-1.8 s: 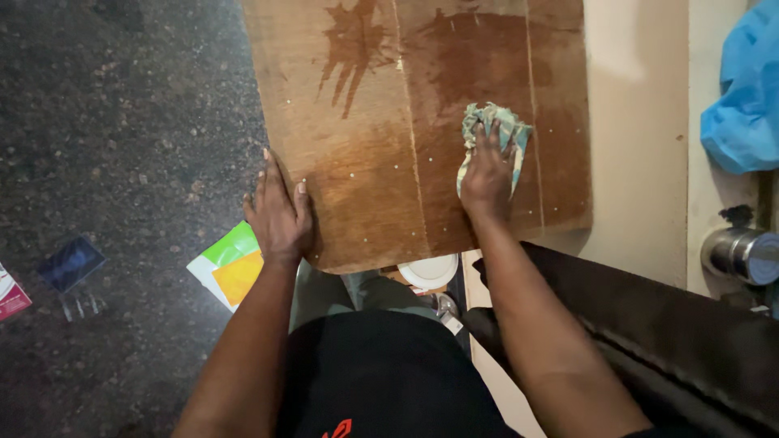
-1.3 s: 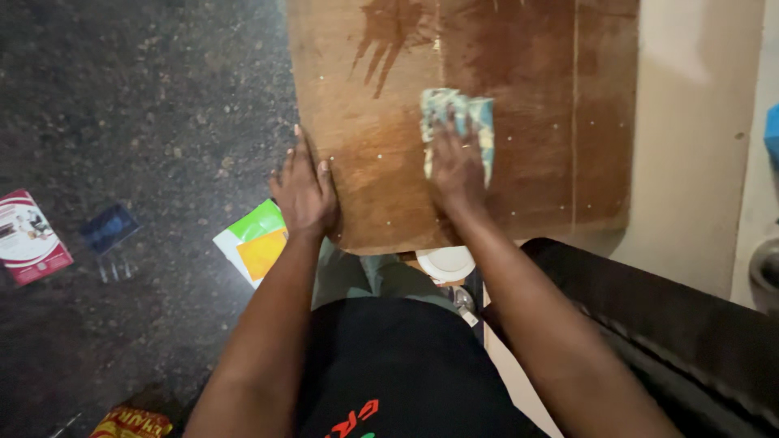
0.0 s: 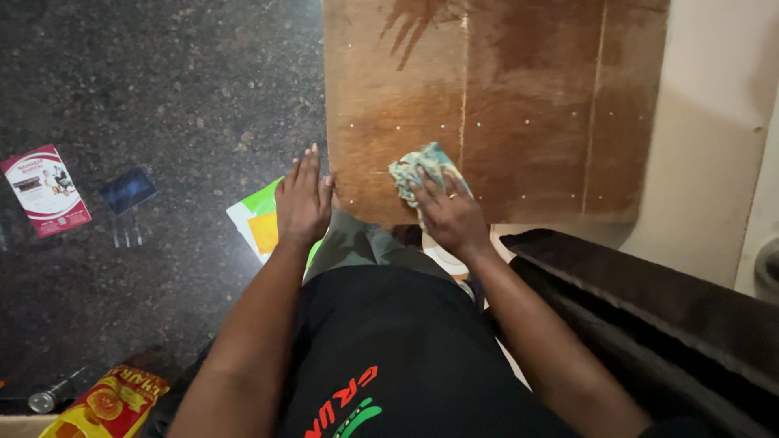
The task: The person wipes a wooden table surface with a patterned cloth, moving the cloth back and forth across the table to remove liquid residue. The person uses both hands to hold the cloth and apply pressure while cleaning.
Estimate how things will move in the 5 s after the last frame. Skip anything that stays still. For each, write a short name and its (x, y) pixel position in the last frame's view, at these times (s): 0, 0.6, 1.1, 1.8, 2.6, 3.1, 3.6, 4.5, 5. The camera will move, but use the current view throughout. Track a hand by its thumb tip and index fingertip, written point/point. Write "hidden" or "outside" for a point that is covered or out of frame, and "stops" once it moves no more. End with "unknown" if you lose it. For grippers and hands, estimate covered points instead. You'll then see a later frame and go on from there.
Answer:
blue and cream patterned cloth: (428, 180) (492, 174) (489, 147) (473, 80) (423, 109) (439, 46) (387, 63) (368, 59) (364, 35)
left hand: (330, 178)/(313, 147) (344, 163)/(318, 129) (355, 100)/(318, 59) (360, 106)/(324, 65) (361, 107)/(323, 62) (362, 108)/(325, 64) (363, 107)/(327, 63) (356, 109)/(332, 77) (351, 109)/(325, 69)
right hand: (424, 209)/(414, 182) (478, 198)/(482, 164) (465, 165)/(471, 131) (450, 98)/(456, 64) (406, 136)/(402, 102) (419, 69)/(422, 31) (370, 90)/(360, 56) (354, 89)/(337, 59) (353, 61)/(339, 27)

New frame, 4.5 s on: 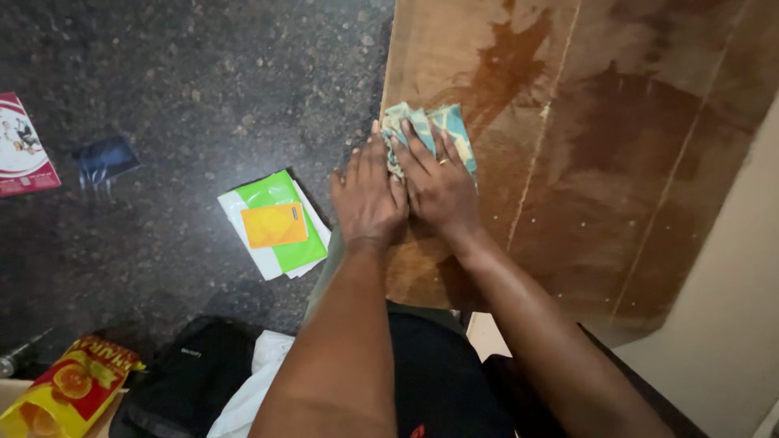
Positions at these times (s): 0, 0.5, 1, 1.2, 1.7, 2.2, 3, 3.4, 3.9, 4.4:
blue and cream patterned cloth: (428, 142) (428, 111) (486, 95) (527, 100) (504, 98) (425, 97) (428, 143) (412, 88) (451, 155) (441, 164)
right hand: (406, 171)/(393, 136) (410, 137)/(401, 97) (472, 117)/(471, 81) (509, 118)/(518, 84) (476, 117)/(483, 75) (397, 123)/(394, 82) (406, 174)/(396, 137) (394, 113)/(384, 73) (431, 180)/(425, 144) (419, 191)/(415, 155)

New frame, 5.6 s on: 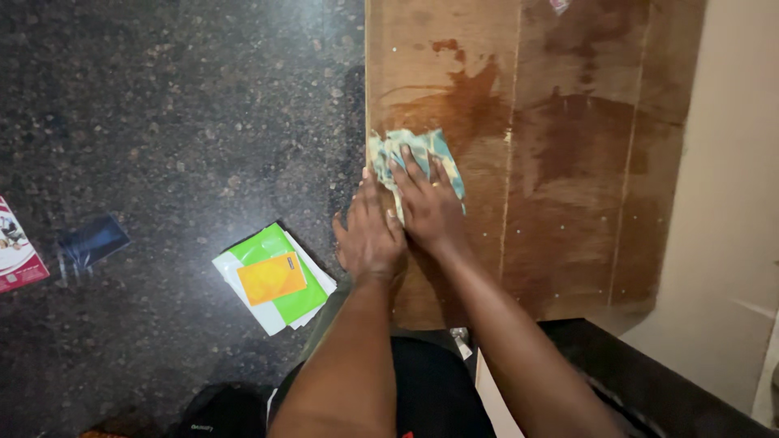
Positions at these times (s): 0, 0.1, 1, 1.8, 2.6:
blue and cream patterned cloth: (415, 167) (426, 183) (431, 147) (509, 135) (503, 223)
right hand: (400, 189)/(392, 160) (411, 206)/(402, 175) (418, 172)/(406, 138) (496, 151)/(496, 116) (485, 241)/(490, 211)

